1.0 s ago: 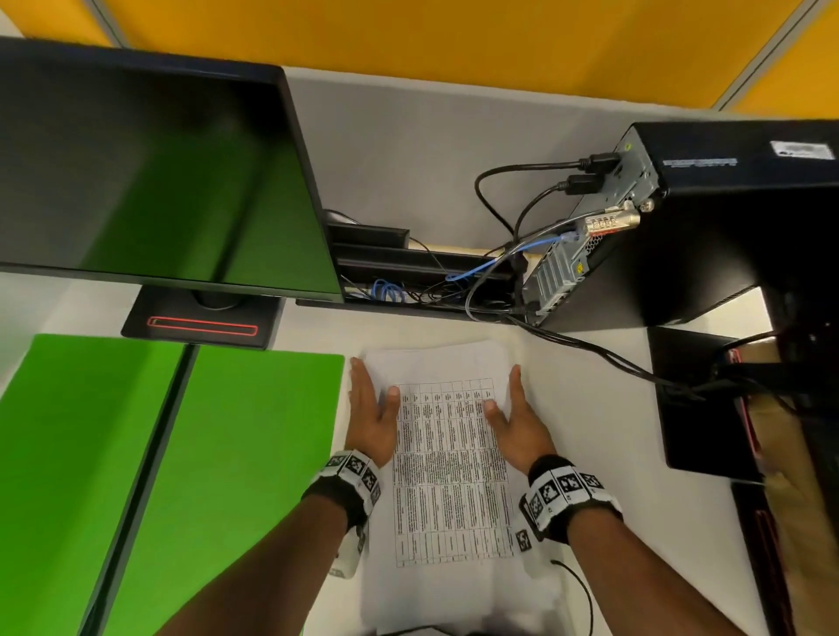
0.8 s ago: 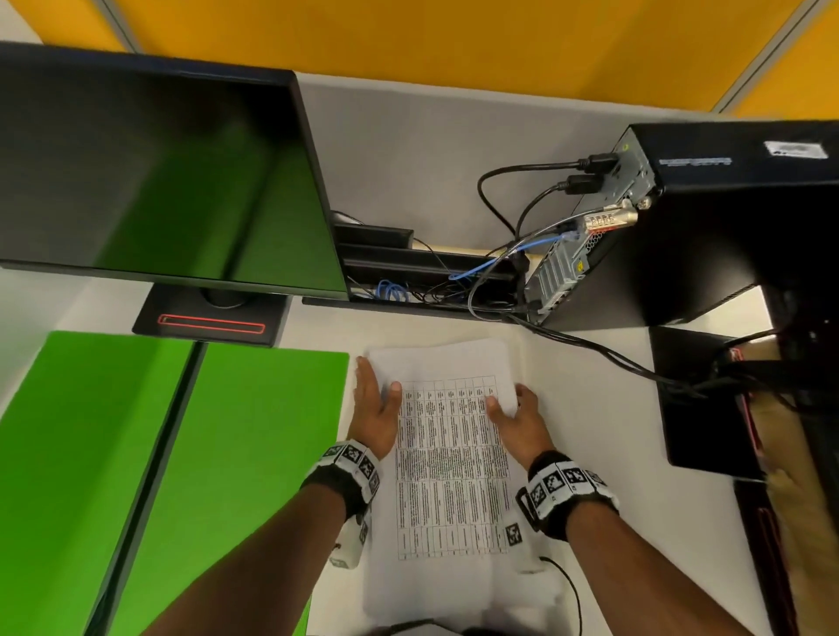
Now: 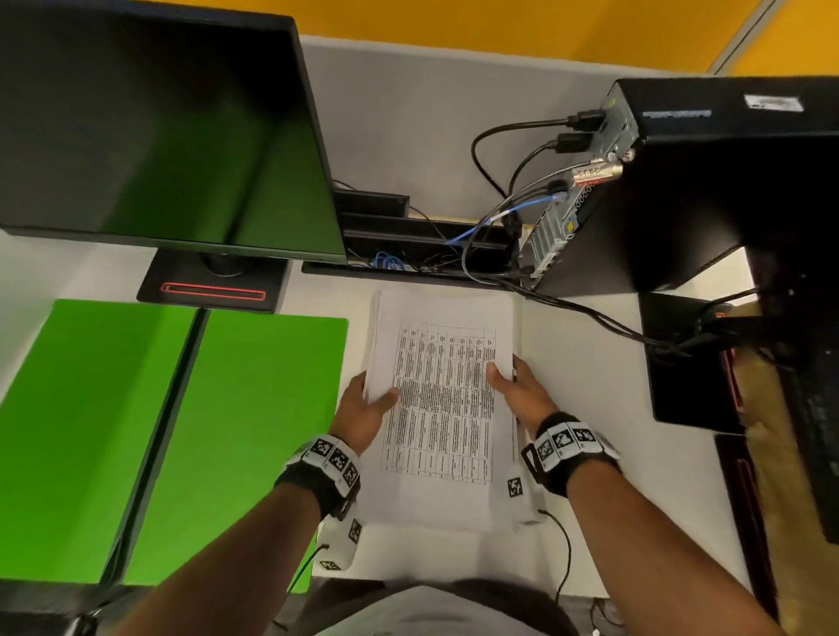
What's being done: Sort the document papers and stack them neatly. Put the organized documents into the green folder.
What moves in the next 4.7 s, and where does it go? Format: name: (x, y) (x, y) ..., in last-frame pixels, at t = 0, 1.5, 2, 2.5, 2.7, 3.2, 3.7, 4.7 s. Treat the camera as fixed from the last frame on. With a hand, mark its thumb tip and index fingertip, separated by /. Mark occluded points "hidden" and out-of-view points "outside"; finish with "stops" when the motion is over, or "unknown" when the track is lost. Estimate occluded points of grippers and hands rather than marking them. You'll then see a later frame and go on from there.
stack of printed papers: (440, 407) (458, 331) (442, 343) (442, 336) (445, 329) (451, 314) (387, 357) (426, 463)
green folder: (163, 439) (163, 439) (163, 439) (163, 439) (163, 439) (163, 439) (163, 439) (313, 459)
left hand: (397, 390)/(382, 372) (406, 286)/(378, 271) (377, 273)/(367, 240) (384, 282)/(345, 216) (401, 292)/(373, 258) (410, 334)/(390, 315) (351, 361)/(331, 342) (316, 487)/(318, 481)
right hand: (483, 364)/(495, 353) (524, 292)/(553, 272) (525, 282)/(559, 214) (531, 258)/(550, 226) (527, 277)/(548, 240) (488, 318)/(502, 295) (439, 351)/(454, 310) (474, 428)/(486, 397)

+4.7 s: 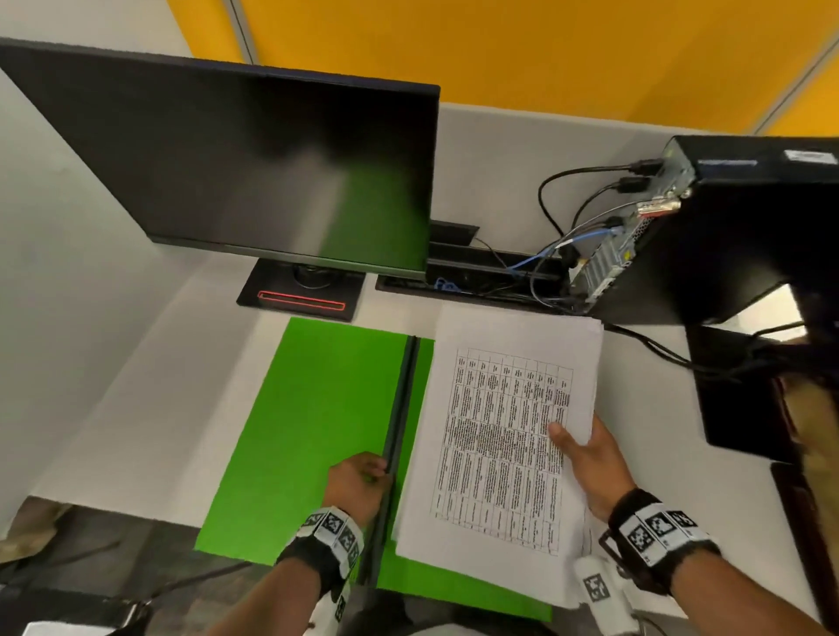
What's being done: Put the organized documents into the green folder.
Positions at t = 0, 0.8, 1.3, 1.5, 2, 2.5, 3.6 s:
green folder: (383, 452) (416, 451) (416, 451) (417, 453) (406, 466) (488, 462) (276, 431)
left hand: (386, 478)/(388, 471) (364, 437)/(363, 427) (313, 433)/(270, 440) (293, 426)/(263, 447) (319, 393)/(325, 381) (458, 436)/(422, 405) (247, 411)/(201, 381)
right hand: (546, 420)/(553, 397) (552, 417)/(579, 422) (539, 427)/(570, 440) (539, 424)/(573, 437) (543, 427)/(573, 439) (574, 401)/(567, 432) (329, 415)/(343, 391)

